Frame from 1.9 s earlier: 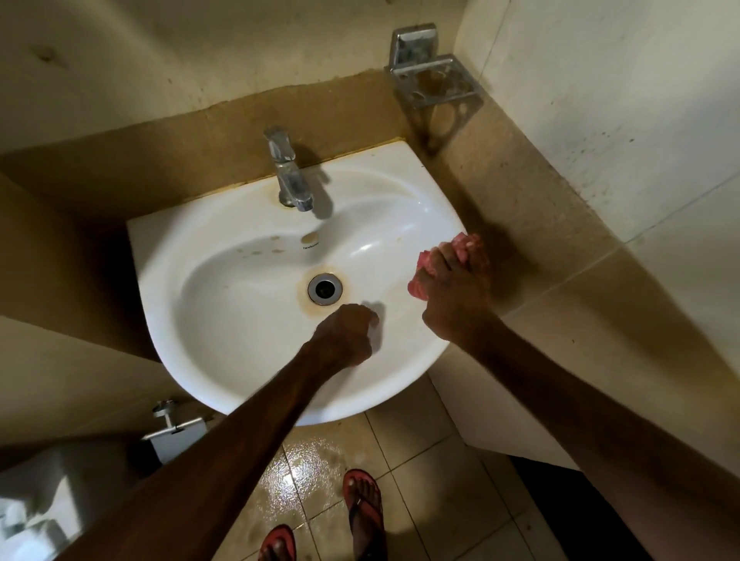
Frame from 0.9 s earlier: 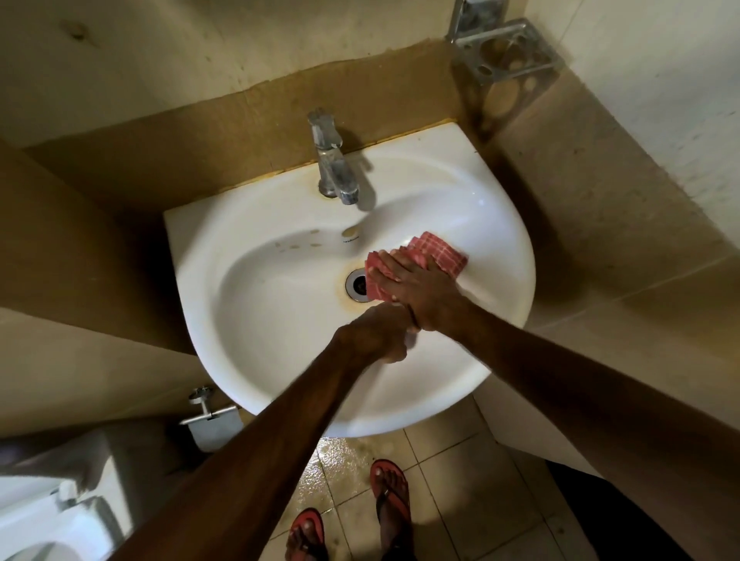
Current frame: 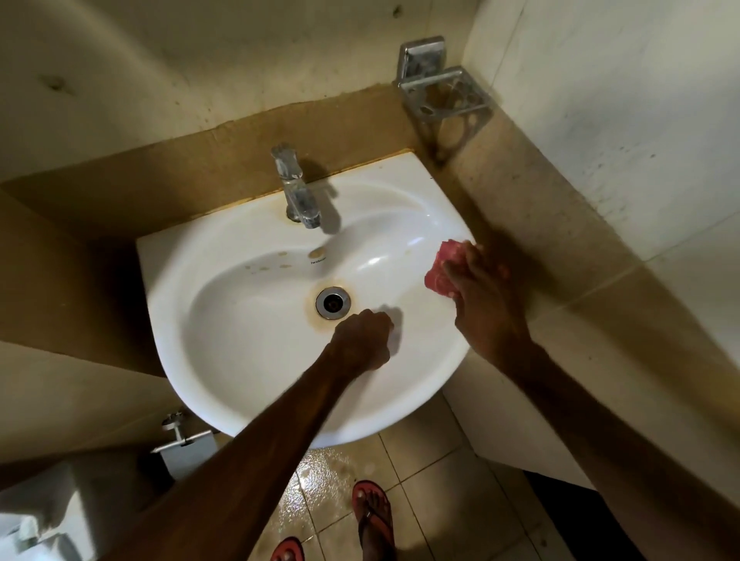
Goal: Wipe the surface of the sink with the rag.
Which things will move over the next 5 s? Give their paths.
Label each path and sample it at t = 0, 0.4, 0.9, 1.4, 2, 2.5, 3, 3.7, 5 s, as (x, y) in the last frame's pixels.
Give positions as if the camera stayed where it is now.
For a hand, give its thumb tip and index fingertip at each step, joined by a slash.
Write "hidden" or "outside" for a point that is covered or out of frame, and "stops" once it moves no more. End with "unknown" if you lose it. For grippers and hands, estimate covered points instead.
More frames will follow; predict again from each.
red checkered rag: (456, 267) (458, 268) (426, 196) (439, 212) (414, 189) (417, 179) (436, 222) (386, 202) (322, 243)
left hand: (383, 341)/(387, 326) (386, 331)/(398, 291) (394, 321)/(415, 282) (399, 284)/(410, 260) (387, 284)/(410, 244) (388, 285)/(406, 244) (385, 287)/(408, 244) (351, 277)/(355, 236) (255, 278)/(265, 224)
right hand: (463, 301)/(451, 264) (462, 308)/(462, 257) (438, 220)/(436, 190) (445, 231)/(457, 200) (422, 207)/(423, 183) (418, 184)/(423, 171) (441, 249)/(445, 206) (370, 231)/(353, 193) (323, 279)/(289, 232)

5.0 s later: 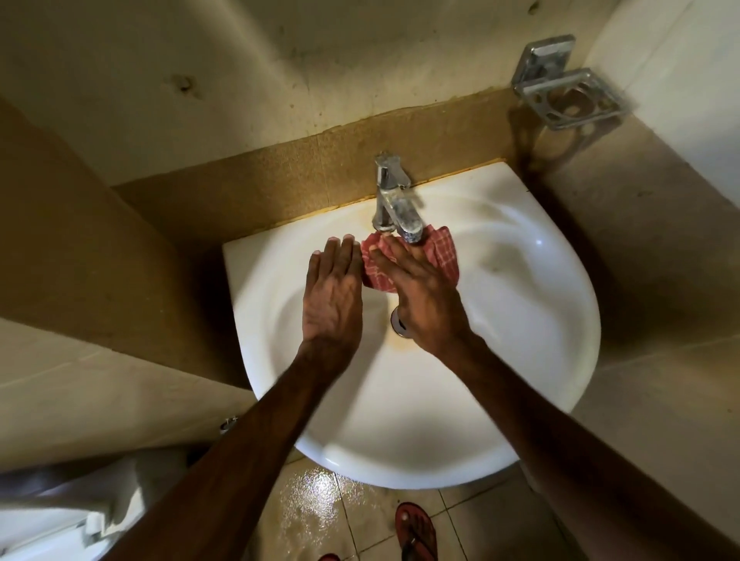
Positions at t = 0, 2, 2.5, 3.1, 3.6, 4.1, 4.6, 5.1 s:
red checkered rag: (410, 257) (473, 271) (444, 344) (502, 191) (449, 184) (416, 242) (379, 243) (362, 233)
left hand: (341, 291)/(355, 234) (340, 300)/(353, 238) (342, 297)/(353, 237) (342, 303)/(356, 237) (342, 304)/(355, 238) (336, 289)/(354, 238) (285, 281)/(286, 253) (305, 289)/(312, 249)
right hand: (407, 295)/(378, 244) (472, 295)/(478, 280) (432, 357)/(420, 350) (486, 197)/(485, 192) (421, 227)/(409, 208) (427, 284)/(383, 245) (316, 236)/(320, 226) (359, 271)/(334, 240)

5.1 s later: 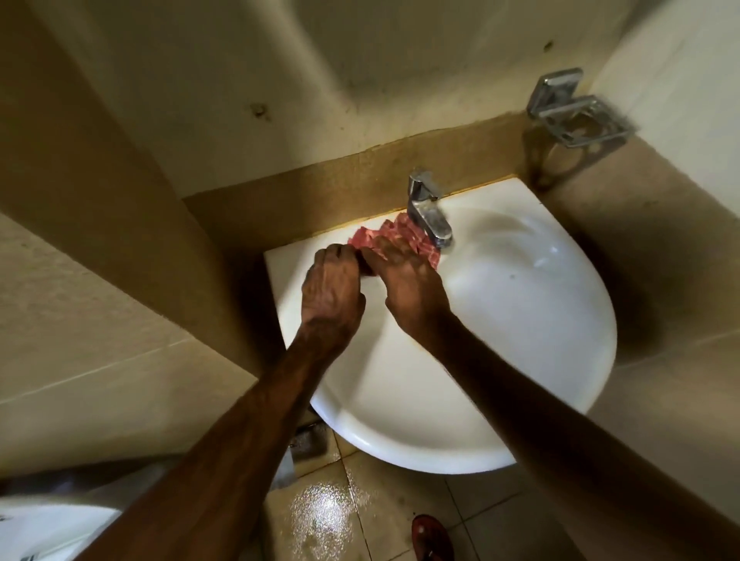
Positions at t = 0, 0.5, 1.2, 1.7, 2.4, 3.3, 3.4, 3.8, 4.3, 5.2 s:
red checkered rag: (397, 241) (463, 200) (483, 216) (450, 251) (463, 305) (424, 245) (437, 266) (450, 302) (400, 336) (453, 307)
left hand: (345, 291)/(351, 255) (373, 294)/(380, 245) (366, 292)/(381, 244) (367, 297)/(381, 244) (359, 310)/(382, 255) (364, 297)/(380, 249) (363, 298)/(380, 248) (363, 305)/(377, 252) (366, 306)/(379, 251) (360, 304)/(381, 251)
right hand: (396, 275)/(369, 248) (479, 230)/(475, 184) (484, 251)/(461, 224) (453, 284)/(428, 251) (478, 280)/(471, 275) (433, 251)/(423, 236) (441, 266)/(424, 262) (447, 322)/(455, 301) (431, 356)/(394, 332) (476, 337)/(450, 302)

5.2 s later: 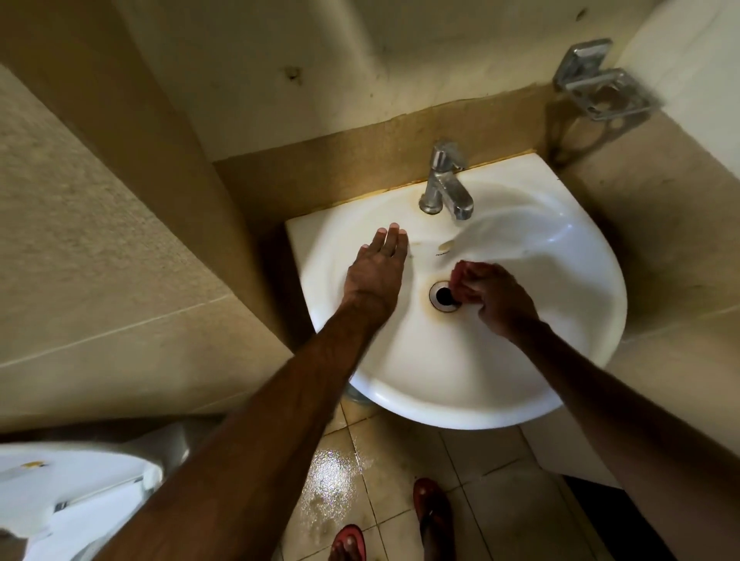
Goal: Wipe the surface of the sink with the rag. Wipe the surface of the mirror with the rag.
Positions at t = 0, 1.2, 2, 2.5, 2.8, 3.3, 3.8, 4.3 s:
red checkered rag: (467, 281) (469, 268) (432, 300) (404, 327) (443, 297) (433, 337) (435, 291) hidden
left hand: (380, 274)/(402, 223) (380, 271)/(401, 221) (379, 273)/(400, 222) (384, 283)/(401, 224) (377, 276)/(402, 226) (369, 274)/(375, 275) (424, 403)/(435, 279) unknown
right hand: (488, 310)/(464, 276) (492, 306)/(467, 267) (446, 332)/(423, 297) (412, 343)/(384, 322) (458, 323)/(434, 298) (441, 338)/(435, 303) (467, 318)/(431, 262) unknown

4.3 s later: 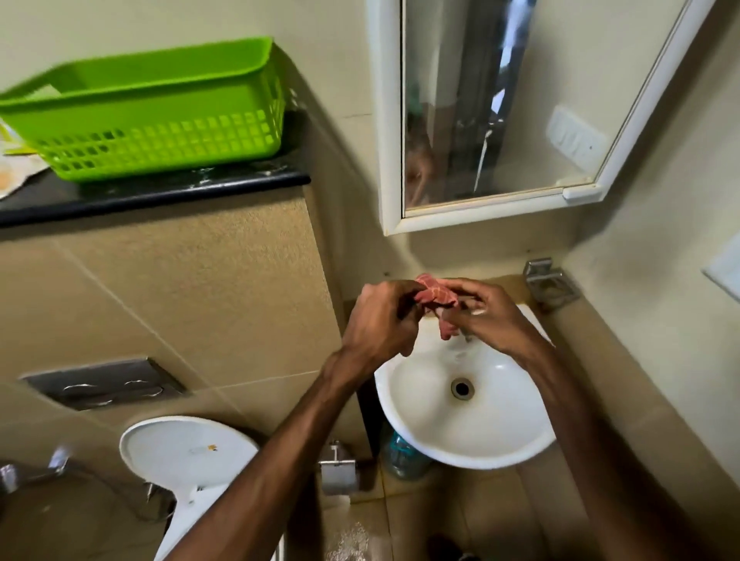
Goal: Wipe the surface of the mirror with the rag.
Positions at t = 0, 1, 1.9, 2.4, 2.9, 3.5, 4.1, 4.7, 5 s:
red checkered rag: (437, 301) outside outside outside outside outside outside outside outside
left hand: (410, 308)/(429, 310) outside outside outside outside outside outside outside outside
right hand: (439, 313)/(434, 283) outside outside outside outside outside outside outside outside

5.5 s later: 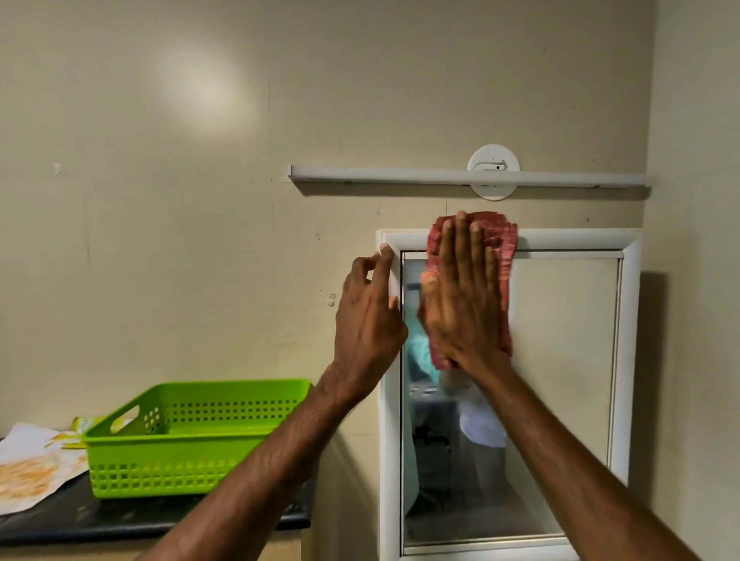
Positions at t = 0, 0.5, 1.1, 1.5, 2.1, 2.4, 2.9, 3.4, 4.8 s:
red checkered rag: (471, 289) (484, 305) (514, 320) (578, 327) (559, 335) (578, 328) (603, 331) (477, 367) (475, 391)
left hand: (396, 301)/(387, 248) (400, 303)/(383, 244) (462, 303)/(455, 255) (435, 317)/(442, 257) (413, 298)/(403, 253) (413, 296)/(404, 252) (399, 301)/(399, 252) (394, 304)/(399, 255) (401, 322)/(378, 267)
right hand: (431, 277)/(454, 228) (449, 303)/(449, 256) (475, 321)/(478, 275) (551, 307)/(573, 269) (533, 320)/(544, 279) (557, 305)/(574, 266) (597, 307)/(603, 270) (459, 352)/(461, 312) (460, 378)/(456, 344)

